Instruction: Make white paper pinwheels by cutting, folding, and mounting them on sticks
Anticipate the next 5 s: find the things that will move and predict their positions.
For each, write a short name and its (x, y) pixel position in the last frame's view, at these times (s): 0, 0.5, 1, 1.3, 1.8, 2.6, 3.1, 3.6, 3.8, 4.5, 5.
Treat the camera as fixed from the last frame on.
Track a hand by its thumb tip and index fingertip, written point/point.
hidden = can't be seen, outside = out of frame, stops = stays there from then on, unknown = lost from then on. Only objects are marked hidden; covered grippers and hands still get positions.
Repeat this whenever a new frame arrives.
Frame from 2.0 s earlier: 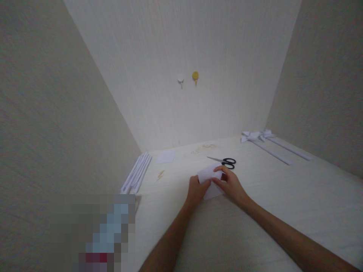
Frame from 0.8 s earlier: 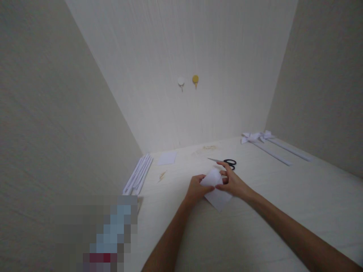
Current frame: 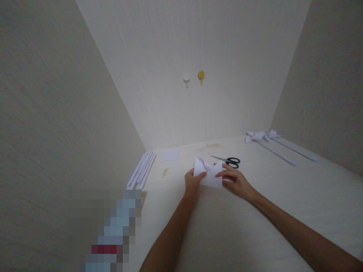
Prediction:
white paper pinwheel head: (209, 174) (211, 174) (212, 175) (213, 175) (213, 174) (213, 175) (213, 177) (215, 178) (217, 184) (222, 190) (207, 172)
left hand: (207, 173)/(204, 170) (211, 175)/(208, 172) (213, 175)/(210, 173) (214, 176)/(211, 173) (214, 176)/(212, 173) (214, 177)/(211, 173) (214, 177)/(211, 171) (216, 178)/(211, 170) (216, 181)/(204, 164) (219, 193)/(217, 175) (205, 172)/(196, 165)
right hand: (221, 180)/(217, 178) (219, 173)/(217, 178) (217, 174)/(218, 181) (218, 174)/(218, 179) (217, 174)/(217, 180) (216, 175)/(218, 181) (216, 176)/(217, 182) (218, 177)/(224, 167) (219, 181)/(222, 166) (223, 191)/(217, 170) (224, 172)/(228, 170)

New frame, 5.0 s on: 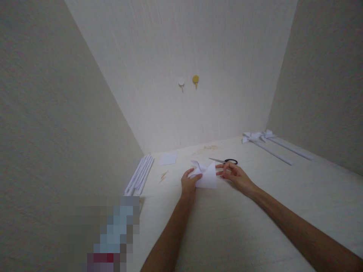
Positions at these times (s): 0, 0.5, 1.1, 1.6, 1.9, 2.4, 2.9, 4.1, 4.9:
white paper pinwheel head: (205, 175) (207, 177) (210, 178) (211, 178) (212, 177) (212, 177) (213, 177) (217, 187) (219, 192)
left hand: (202, 174)/(194, 168) (204, 177)/(197, 170) (209, 178)/(200, 169) (210, 179)/(201, 169) (211, 179)/(202, 169) (212, 179)/(202, 169) (212, 179)/(203, 169) (215, 186)/(207, 171) (216, 196)/(215, 177)
right hand: (222, 174)/(225, 172) (217, 183)/(214, 182) (214, 178)/(216, 183) (215, 177)/(217, 182) (215, 177)/(218, 182) (215, 176)/(219, 182) (215, 176)/(218, 182) (217, 188)/(215, 168) (221, 194)/(213, 171)

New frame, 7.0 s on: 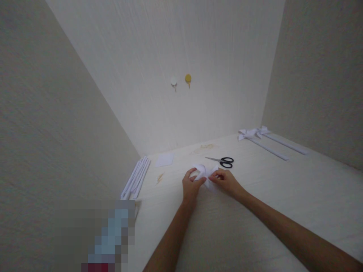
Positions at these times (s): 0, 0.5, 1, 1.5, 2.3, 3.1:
right hand: (210, 177)/(210, 181) (209, 177)/(211, 181) (210, 177)/(211, 181) (210, 178)/(213, 179) (211, 179)/(217, 178) (210, 180)/(218, 181)

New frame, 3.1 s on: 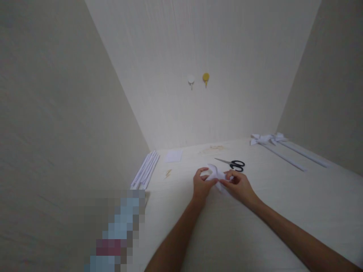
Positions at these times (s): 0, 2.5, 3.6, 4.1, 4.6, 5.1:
white paper pinwheel head: (217, 176) (199, 183) (212, 172) (217, 174) stops
left hand: (218, 180)/(209, 170) (197, 183)/(200, 174) (211, 175)/(204, 169) (215, 177)/(207, 171) stops

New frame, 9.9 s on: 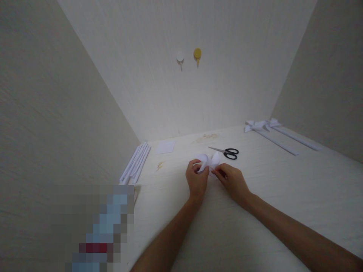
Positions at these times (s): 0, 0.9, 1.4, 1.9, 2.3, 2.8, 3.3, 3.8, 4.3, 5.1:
right hand: (214, 171)/(216, 175) (217, 169)/(217, 171) (219, 167)/(216, 169) (218, 168)/(216, 170) (218, 168)/(216, 170) (218, 168)/(214, 170) (219, 169)/(211, 168) (219, 169)/(212, 168) (217, 168)/(216, 170) (215, 171)/(216, 172)

